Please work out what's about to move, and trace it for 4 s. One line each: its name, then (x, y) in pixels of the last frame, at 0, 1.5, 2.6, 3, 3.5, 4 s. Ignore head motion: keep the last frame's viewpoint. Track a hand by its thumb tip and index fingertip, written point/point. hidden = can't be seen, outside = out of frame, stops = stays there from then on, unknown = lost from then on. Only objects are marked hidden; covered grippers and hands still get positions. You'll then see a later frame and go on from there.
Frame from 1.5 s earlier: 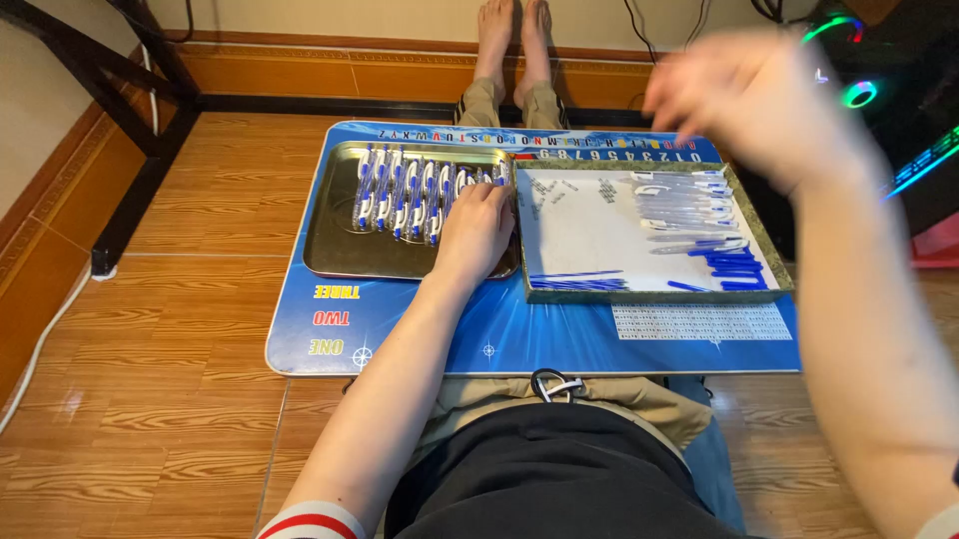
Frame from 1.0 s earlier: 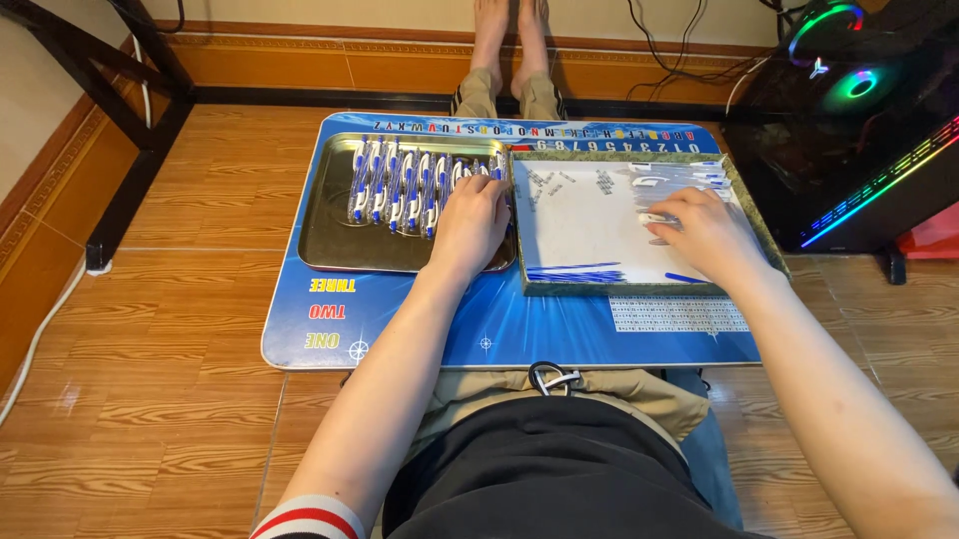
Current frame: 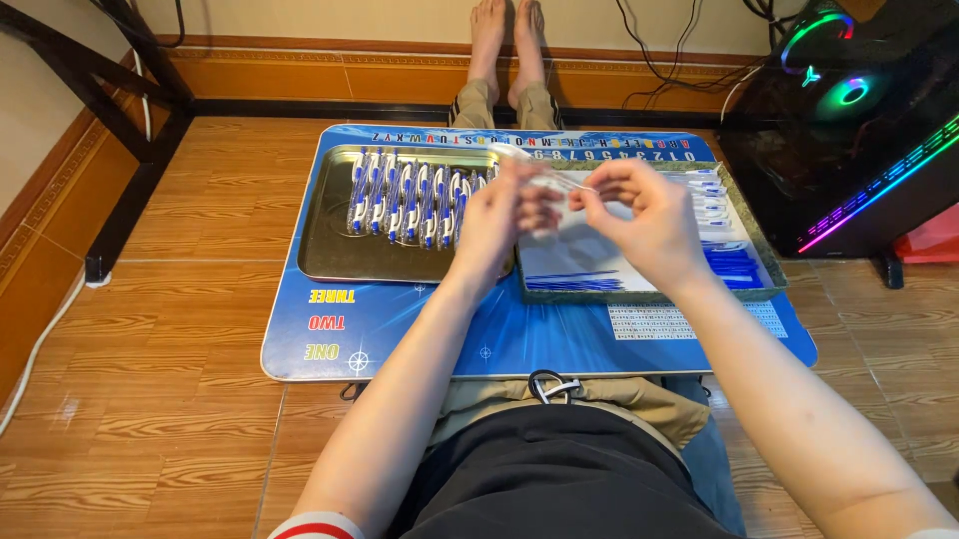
clear pen barrel with white clip: (548, 171) (511, 192) (524, 202) stops
left hand: (505, 157)/(549, 171) (508, 176)/(531, 174) (549, 199)/(549, 183) (535, 191)/(539, 180) stops
right hand: (582, 199)/(590, 181) (560, 212)/(562, 205) (560, 180)/(562, 172) (564, 230)/(557, 211) (566, 288)/(570, 284) (573, 284)/(574, 280)

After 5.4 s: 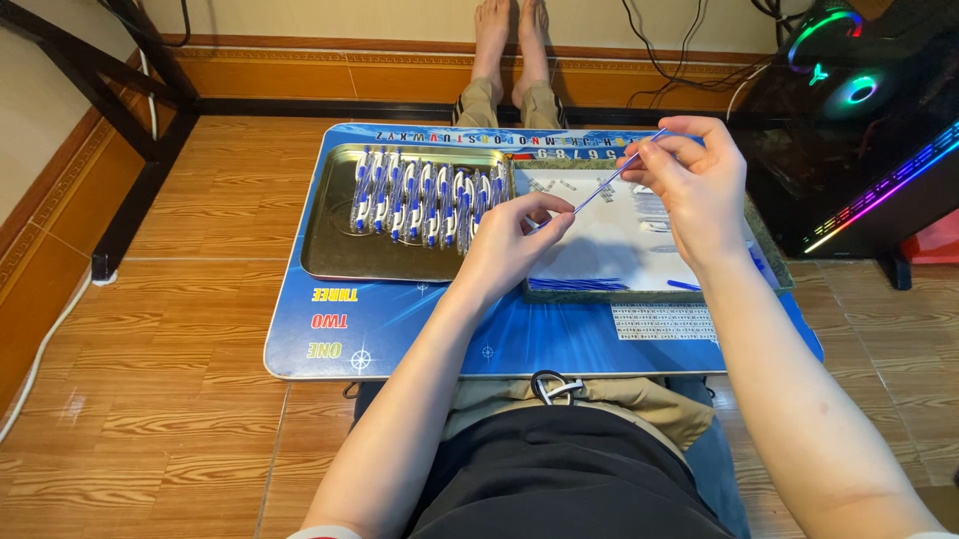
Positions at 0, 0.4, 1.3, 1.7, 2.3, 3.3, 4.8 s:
clear pen barrel with white clip: (536, 228) (535, 223) (525, 218) (527, 220) (546, 225) (544, 218) (484, 211)
blue pen plunger: (683, 284) (683, 284) (681, 284) (684, 276) (625, 193) (605, 191) hidden
left hand: (568, 219)/(569, 213) (566, 216)/(568, 209) (560, 211)/(559, 210) (561, 211)/(561, 211) (580, 215)/(581, 207) (579, 210)/(582, 203) (509, 192)/(519, 183)
right hand: (646, 143)/(665, 122) (646, 142)/(666, 128) (687, 289)/(689, 276) (686, 280)/(685, 274) (625, 187)/(627, 172) (602, 181)/(607, 178) (602, 210)/(589, 208)

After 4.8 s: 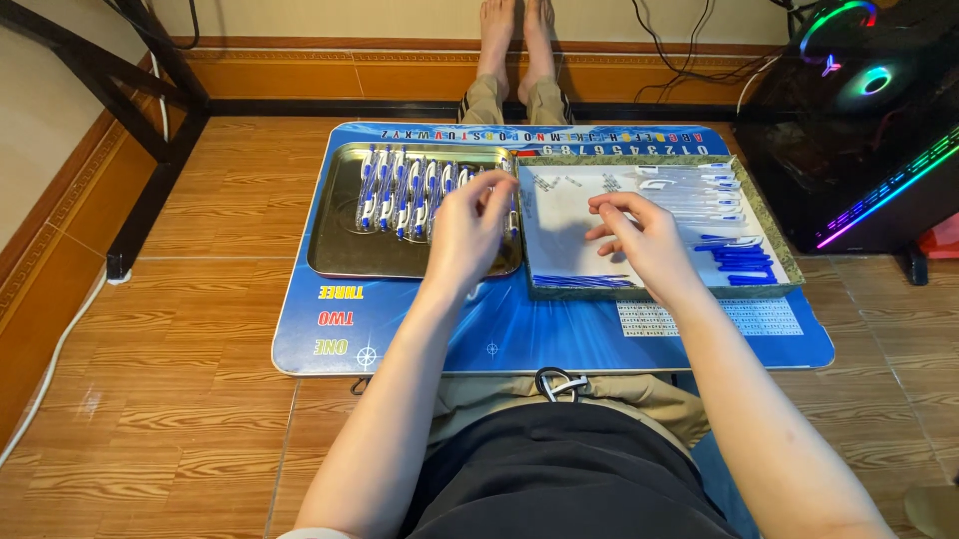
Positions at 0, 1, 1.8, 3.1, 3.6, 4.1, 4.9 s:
clear pen barrel with white clip: (482, 207) (300, 177) (349, 196) stops
clear pen barrel with white clip: hidden hidden (675, 221) (675, 221) (668, 222) (560, 181) (473, 255)
left hand: (508, 188)/(519, 178) (307, 162)/(294, 168) (350, 214)/(348, 210) (413, 186)/(398, 165) (426, 196)/(420, 174) (567, 190)/(549, 155) (471, 182)/(493, 203)
right hand: (603, 205)/(590, 203) (602, 214)/(589, 212) (600, 214)/(586, 211) (651, 222)/(650, 219) (669, 223)/(666, 220) (582, 189)/(580, 177) (538, 205)/(536, 196)

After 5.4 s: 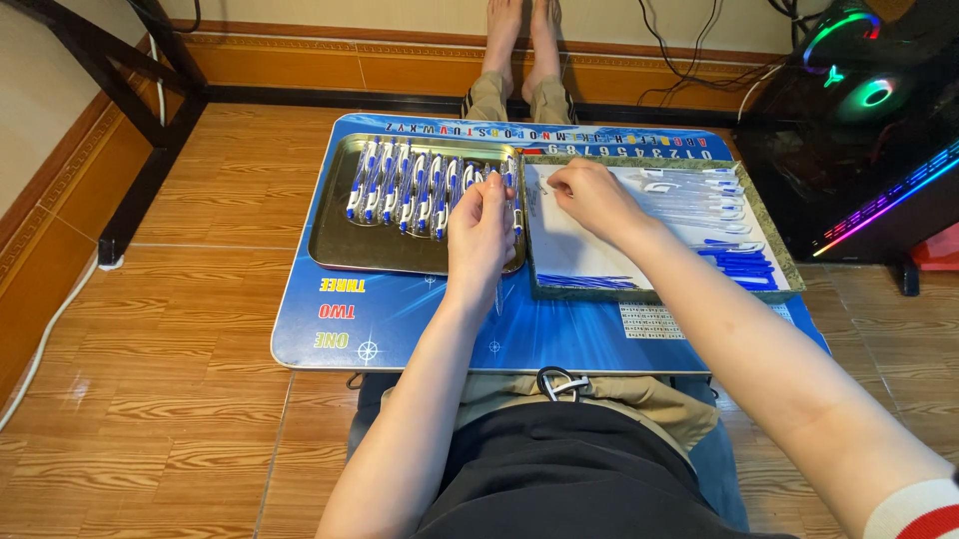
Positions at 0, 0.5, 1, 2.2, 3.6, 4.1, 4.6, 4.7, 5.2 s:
clear pen barrel with white clip: (498, 247) (508, 213) (516, 213) (555, 187) (545, 197) (538, 208) (523, 212) (518, 213) (532, 183)
left hand: (493, 178)/(513, 199) (516, 188)/(525, 191) (535, 192)/(542, 195) (574, 181)/(575, 180) (564, 162)/(559, 144) (567, 168)/(557, 151) (542, 152)/(547, 149) (539, 151)/(542, 149) (521, 137)/(513, 127)
right hand: (562, 192)/(553, 187) (577, 206)/(567, 205) (585, 203)/(577, 198) (597, 172)/(592, 165) unknown

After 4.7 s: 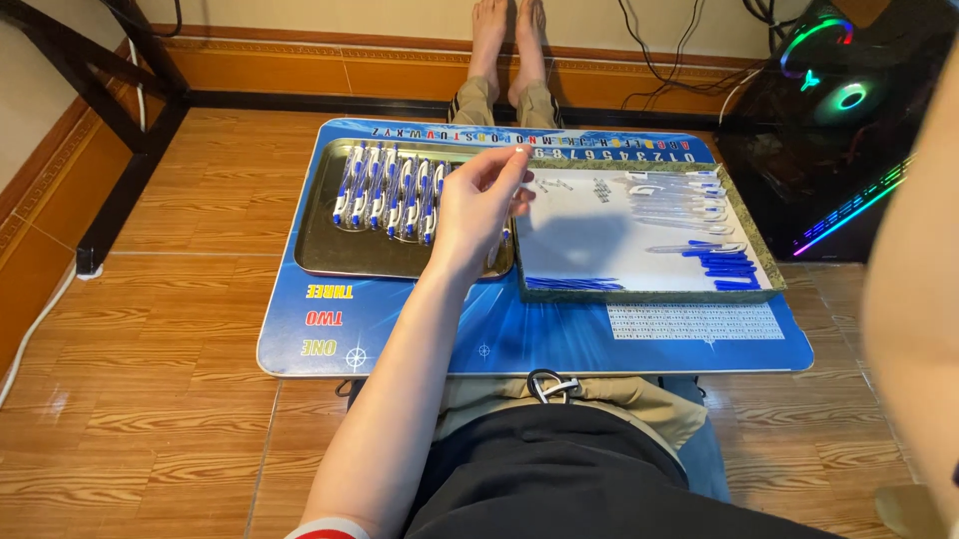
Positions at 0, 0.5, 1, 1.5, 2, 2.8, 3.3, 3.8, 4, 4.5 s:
clear pen barrel with white clip: (503, 213) (515, 183) (496, 200) (507, 198) (523, 193) (523, 202) (531, 200) (524, 192) stops
thin blue ink refill: hidden hidden (574, 280) (592, 187) (583, 194) (598, 158) (577, 182) hidden hidden hidden
left hand: (525, 153)/(528, 150) (507, 139)/(499, 129) (515, 143)/(507, 139) (539, 177)/(534, 176) (552, 191)/(555, 185) (558, 198)/(556, 196) stops
right hand: (702, 67)/(672, 59) (575, 284)/(575, 276) (575, 280)/(578, 277) (598, 198)/(584, 133) (594, 179)/(595, 113) (639, 130)/(637, 114) (616, 149)/(619, 157) (685, 285)/(682, 273) (702, 292)/(698, 279) (716, 284)/(713, 270)

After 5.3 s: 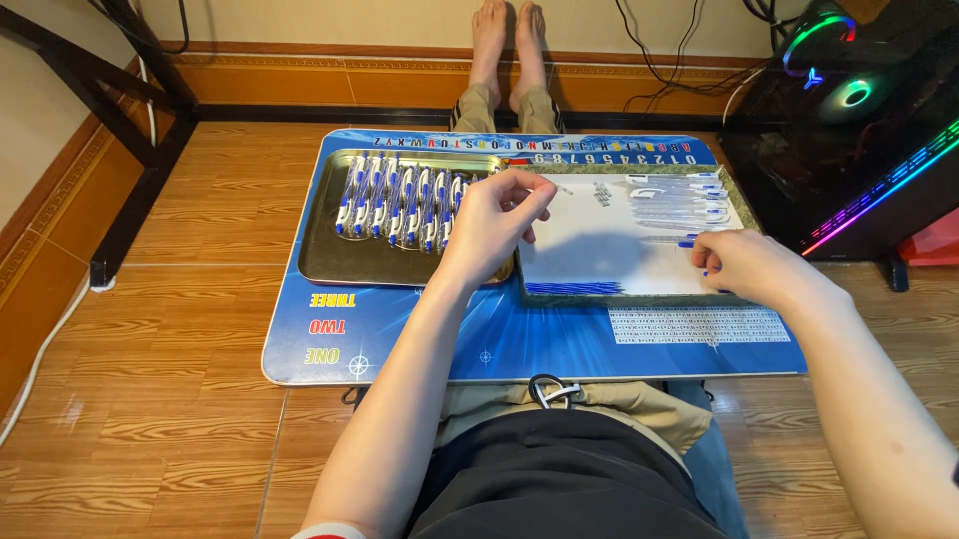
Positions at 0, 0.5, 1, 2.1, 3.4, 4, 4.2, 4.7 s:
clear pen barrel with white clip: (520, 202) (536, 221) (541, 226) (542, 222) (498, 204) (392, 181) (345, 178) (345, 182)
blue pen plunger: (694, 244) (610, 224) (600, 205) (581, 210) (514, 189) hidden hidden hidden
left hand: (550, 191)/(552, 196) (563, 213)/(568, 216) (571, 224)/(576, 216) (573, 220)/(580, 215) (522, 200)/(530, 180) (408, 153)/(418, 164) (350, 184)/(348, 169) (349, 196)/(354, 188)
right hand: (715, 284)/(705, 266) (636, 218)/(633, 187) (623, 197)/(626, 166) (588, 205)/(600, 175) (607, 222)/(601, 203) stops

